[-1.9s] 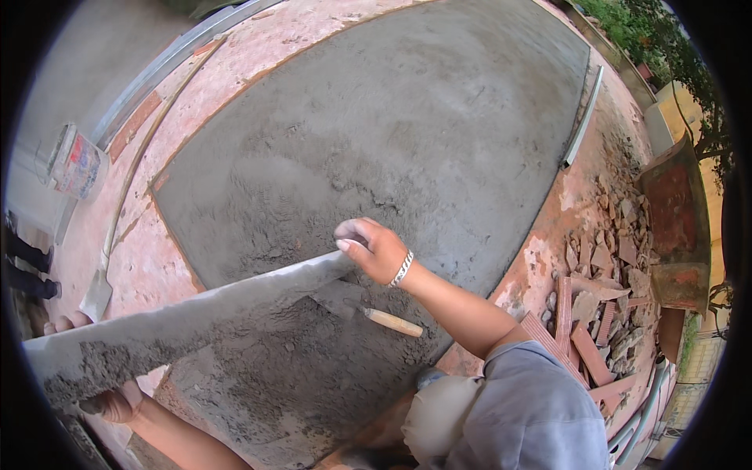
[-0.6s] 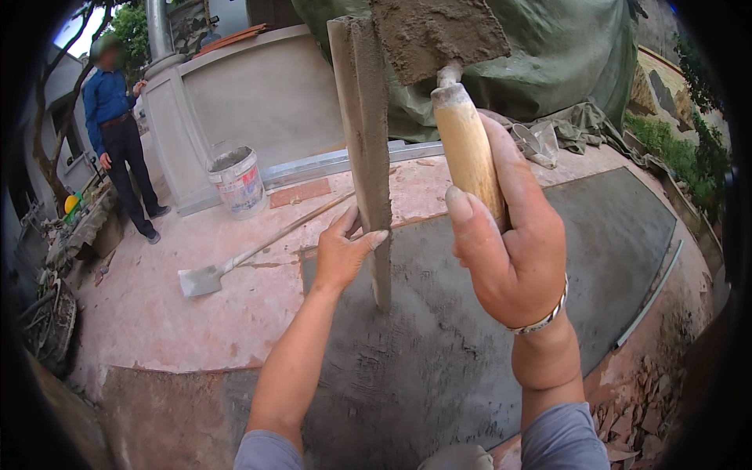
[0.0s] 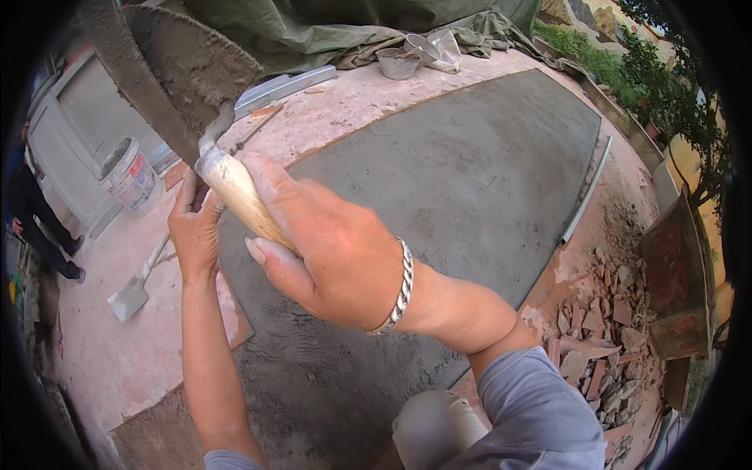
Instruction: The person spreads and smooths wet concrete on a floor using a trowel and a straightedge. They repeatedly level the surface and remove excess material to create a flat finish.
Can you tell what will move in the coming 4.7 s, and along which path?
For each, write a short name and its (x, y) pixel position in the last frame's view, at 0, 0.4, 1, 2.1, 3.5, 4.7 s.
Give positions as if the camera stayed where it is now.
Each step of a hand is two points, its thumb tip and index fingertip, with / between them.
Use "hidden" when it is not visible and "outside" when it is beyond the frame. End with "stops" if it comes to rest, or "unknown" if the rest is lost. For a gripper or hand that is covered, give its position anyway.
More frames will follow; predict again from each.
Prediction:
long aluminium straightedge: (159, 106) (187, 229) (161, 207) (177, 231) (98, 326) (117, 336)
pointed trowel with wooden handle: (211, 132) (317, 277) (351, 193) (361, 260) (350, 299) (409, 264)
left hand: (231, 183)/(207, 162) (183, 240)/(172, 217) (171, 188)/(146, 179) (191, 241)/(185, 226) (96, 319)/(92, 317) (110, 334)/(104, 333)
right hand: (273, 254)/(267, 160) (333, 306)/(331, 283) (358, 249)/(365, 217) (370, 286)/(373, 266) (358, 310)/(369, 304) (411, 266)/(422, 271)

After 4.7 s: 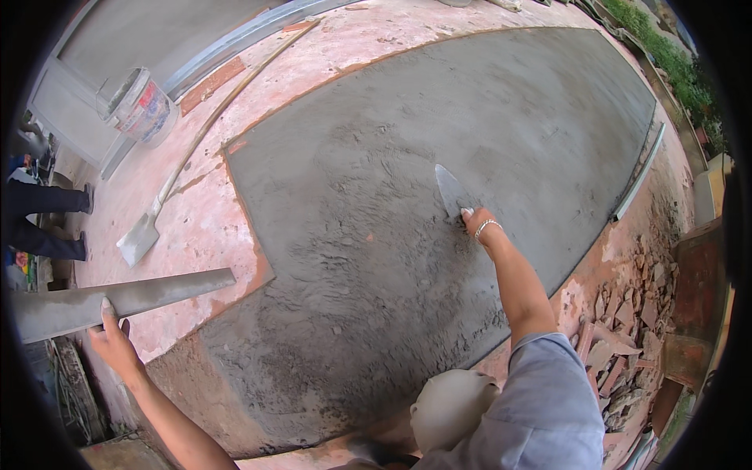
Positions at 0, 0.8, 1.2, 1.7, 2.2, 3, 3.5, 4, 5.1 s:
pointed trowel with wooden handle: (459, 207) (413, 296) (440, 271) (485, 253) (407, 261) (391, 238) (366, 262) (349, 207) (352, 224)
right hand: (463, 211)/(473, 217) (423, 309)/(436, 306) (451, 287)/(463, 285) (492, 264)/(501, 270) (417, 283)/(427, 271) (408, 264)/(406, 247) (386, 285)/(387, 267) (361, 218)/(373, 211) (369, 231)/(380, 221)

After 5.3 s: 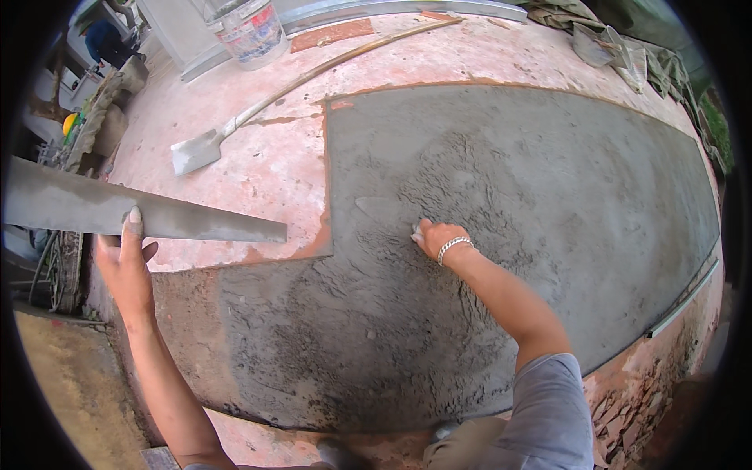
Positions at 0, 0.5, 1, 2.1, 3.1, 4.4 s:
long aluminium straightedge: (139, 214) (140, 210) (138, 212) (135, 223) (130, 227) (148, 216)
pointed trowel with wooden handle: (403, 222) (457, 161) (504, 174) (414, 209) (364, 219) (388, 330)
left hand: (131, 211)/(129, 206) (134, 207)/(130, 205) (131, 208)/(128, 206) (123, 222)/(120, 216) (125, 224)/(123, 220) (125, 218)/(117, 210)
right hand: (418, 237)/(431, 231) (463, 165)/(473, 166) (508, 180)/(515, 187) (423, 206)/(433, 209) (366, 223)/(379, 226) (397, 341)/(411, 336)

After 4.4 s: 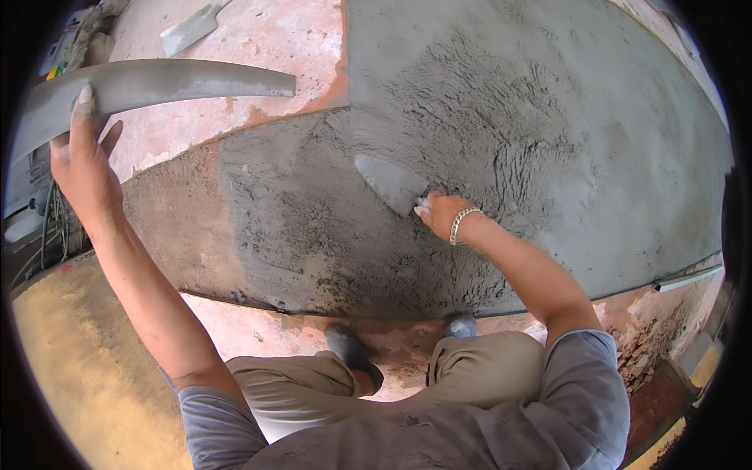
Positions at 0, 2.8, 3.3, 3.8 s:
long aluminium straightedge: (117, 86) hidden hidden (174, 49)
pointed trowel with wooden handle: (410, 197) (416, 270) (403, 298) (477, 298)
right hand: (421, 210)/(435, 207) (425, 300)/(441, 288) (400, 327)/(414, 325) (473, 318)/(483, 319)

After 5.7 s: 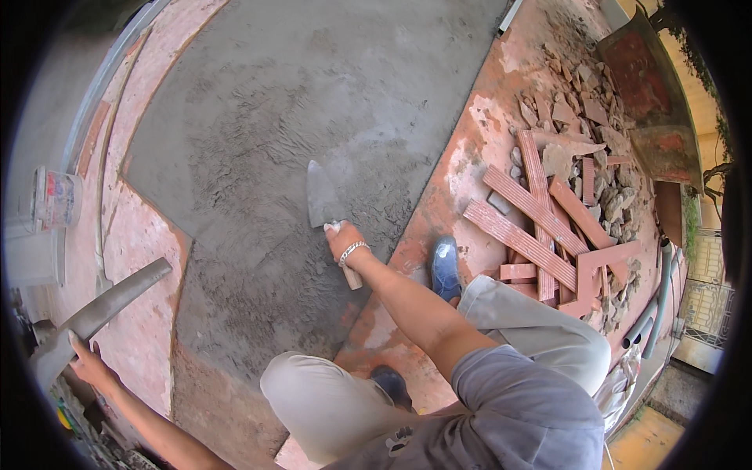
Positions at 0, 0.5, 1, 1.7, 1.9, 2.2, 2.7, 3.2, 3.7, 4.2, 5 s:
long aluminium straightedge: (90, 318) (91, 314) (90, 316) (80, 320) (79, 324) (78, 324) (75, 317) (81, 328) (82, 336) (85, 342) (86, 341)
pointed trowel with wooden handle: (328, 215) (395, 216) (364, 255) (338, 291) (319, 314) (306, 328) (308, 280) (309, 284) (288, 290) (288, 288) (317, 200)
left hand: (70, 333)/(69, 335) (68, 328)/(67, 331) (68, 330)/(68, 335) (68, 328)/(64, 330) (69, 330)/(64, 333) (70, 330)/(66, 332) (70, 317)/(68, 320) (75, 331)/(74, 333) (78, 331)/(75, 334) (83, 341)/(79, 343) (82, 340)/(84, 343)
right hand: (327, 227)/(337, 233) (392, 224)/(387, 237) (355, 267)/(356, 278) (337, 304)/(347, 308) (323, 332)/(336, 329) (315, 344)/(327, 335) (334, 305)/(338, 289) (341, 302)/(339, 288) (317, 303)/(317, 296) (315, 297)/(314, 291) (333, 202)/(347, 192)

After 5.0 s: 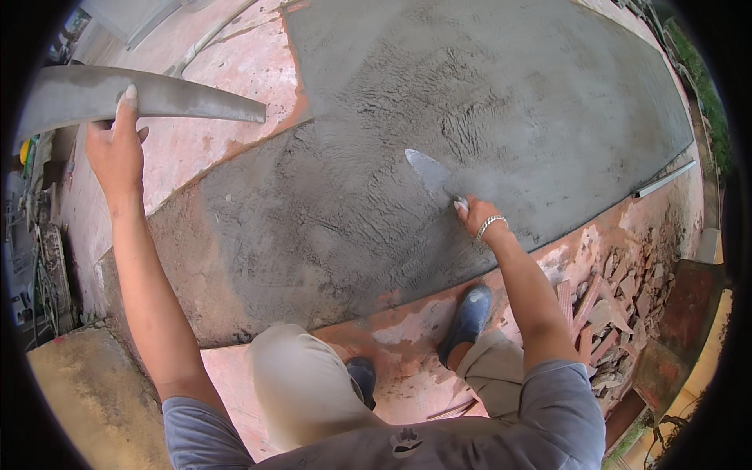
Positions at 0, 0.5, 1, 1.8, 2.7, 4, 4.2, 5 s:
long aluminium straightedge: (132, 94) (123, 108) (120, 115) (114, 114) (111, 119) (104, 104) (115, 106) (422, 86)
pointed trowel with wooden handle: (445, 190) (404, 196) (484, 125) (372, 174) (489, 90) (452, 216) (513, 292) (540, 310)
left hand: (131, 87)/(125, 95) (126, 104)/(120, 109) (119, 112)/(114, 115) (123, 107)/(120, 110) (110, 112)/(106, 122) (127, 94)/(121, 101) (115, 101)/(111, 110) (358, 26)/(353, 37)
right hand: (459, 205)/(471, 206) (421, 205)/(435, 200) (486, 136)/(494, 144) (376, 182)/(388, 180) (486, 107)/(493, 115) (447, 246)/(454, 242) (497, 319)/(507, 314) (459, 153)/(475, 113)

